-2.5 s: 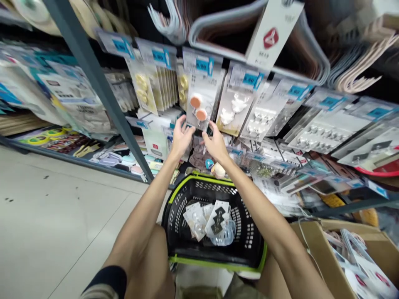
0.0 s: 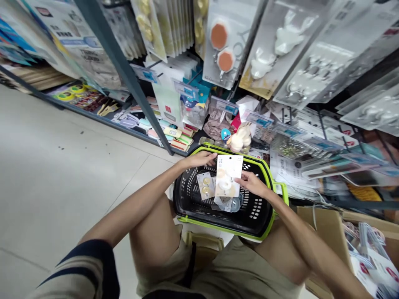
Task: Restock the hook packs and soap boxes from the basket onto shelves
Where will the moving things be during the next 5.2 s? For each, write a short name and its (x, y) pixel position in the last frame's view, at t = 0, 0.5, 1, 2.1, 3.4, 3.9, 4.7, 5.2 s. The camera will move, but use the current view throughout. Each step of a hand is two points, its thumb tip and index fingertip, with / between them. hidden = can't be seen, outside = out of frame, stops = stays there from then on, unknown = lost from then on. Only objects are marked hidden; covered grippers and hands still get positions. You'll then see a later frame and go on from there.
white round hook pack: (229, 175) (238, 160) stops
left hand: (218, 155)/(218, 161) (230, 161)/(227, 162) (233, 157)/(231, 158) (231, 155)/(228, 156) unknown
right hand: (234, 179)/(230, 176) (243, 169)/(238, 165) (241, 172)/(237, 170) (240, 171)/(237, 170) (240, 174)/(239, 172) stops

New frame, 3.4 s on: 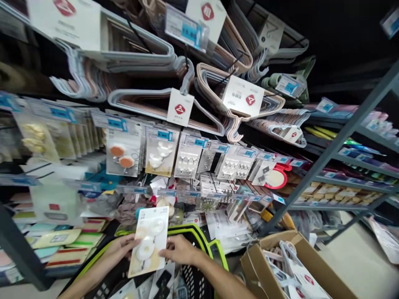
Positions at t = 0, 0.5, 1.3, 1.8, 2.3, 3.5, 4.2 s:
white round hook pack: (149, 241) (149, 242) (149, 240) (150, 239) (151, 242) (142, 261) (140, 262)
right hand: (158, 257)/(158, 255) (152, 256)/(152, 258) (154, 254)/(155, 259) (157, 253)/(156, 258) (157, 260)/(157, 259) (162, 264)/(166, 263) (162, 270)/(162, 268)

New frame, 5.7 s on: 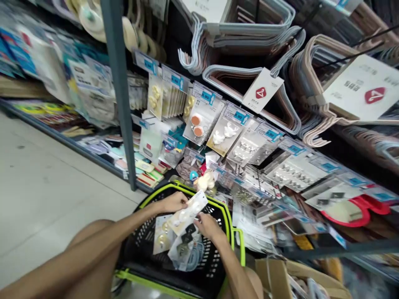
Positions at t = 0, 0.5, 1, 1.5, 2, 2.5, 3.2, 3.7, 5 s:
white round hook pack: (188, 213) (193, 196) (181, 155) (165, 111) (164, 104) (168, 105) (176, 109) (181, 111) (181, 111)
left hand: (186, 208)/(185, 211) (183, 197)/(186, 197) (167, 160)/(173, 163) (147, 136)/(151, 134) (158, 140)/(159, 127) (157, 139)/(158, 126) (155, 140)/(160, 132) (153, 133)/(158, 132) (165, 218)/(166, 214)
right hand: (195, 222)/(197, 220) (201, 203)/(202, 205) (182, 177)/(185, 181) (166, 126)/(170, 133) (166, 122)/(171, 129) (169, 119)/(172, 126) unknown

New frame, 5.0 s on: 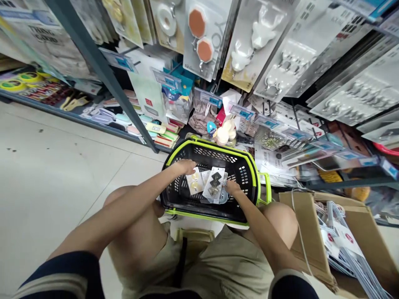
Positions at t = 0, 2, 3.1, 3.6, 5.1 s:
small white hook multipack: hidden hidden (231, 162) (228, 160) (232, 130)
left hand: (195, 172)/(193, 168) (198, 171)/(195, 167) (224, 166)/(224, 166) (222, 158)/(223, 161) (228, 148)/(226, 152)
right hand: (225, 187)/(226, 187) (199, 178)/(201, 175) (235, 151)/(233, 153) (235, 160)/(235, 161) (235, 153)/(231, 149)

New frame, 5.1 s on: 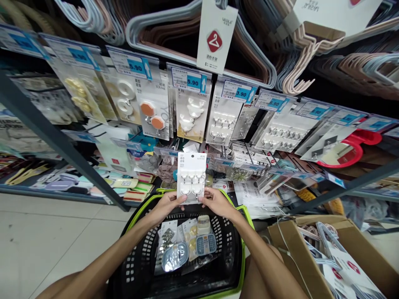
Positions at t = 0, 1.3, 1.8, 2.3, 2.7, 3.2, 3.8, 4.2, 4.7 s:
small white hook multipack: (191, 177) (232, 145) (274, 137) (272, 138) (268, 137) (268, 132) (276, 132) (274, 137) (274, 137)
left hand: (188, 196)/(190, 199) (232, 167)/(226, 172) (277, 164)/(269, 170) (283, 158)/(273, 164) (278, 155)/(269, 162) (265, 149)/(259, 154) (310, 111)/(299, 121) (235, 174)/(231, 184) (169, 233)/(165, 230)
right hand: (196, 200)/(194, 195) (248, 170)/(243, 165) (294, 168)/(286, 161) (297, 161)/(289, 154) (292, 158)/(285, 152) (292, 151)/(290, 149) (330, 117)/(307, 121) (271, 182)/(261, 184) (211, 234)/(211, 231)

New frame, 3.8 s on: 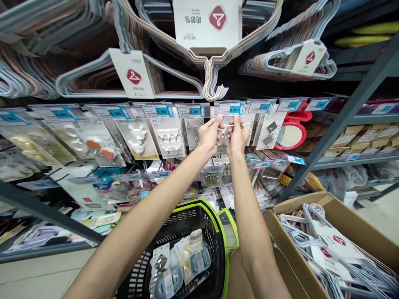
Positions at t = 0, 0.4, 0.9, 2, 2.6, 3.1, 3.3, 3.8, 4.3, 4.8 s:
small white hook multipack: hidden hidden hidden hidden (166, 228) (166, 231) (170, 232) (164, 203) (154, 191) (156, 152)
left hand: (223, 109)/(225, 118) (180, 180)/(185, 190) (147, 258)/(140, 256) (146, 253)/(146, 249) (154, 222)/(163, 227) (162, 234)/(168, 229) (162, 235)/(168, 231) (157, 223)/(165, 225) (144, 211)/(148, 218) (144, 173)/(151, 177)
right hand: (241, 109)/(234, 116) (218, 178)/(215, 183) (193, 246)/(194, 243) (188, 291)/(188, 288) (161, 220)/(164, 220) (173, 212)/(172, 212) (177, 220)/(179, 220) (167, 203)/(169, 204) (156, 212)/(158, 210) (162, 173)/(165, 170)

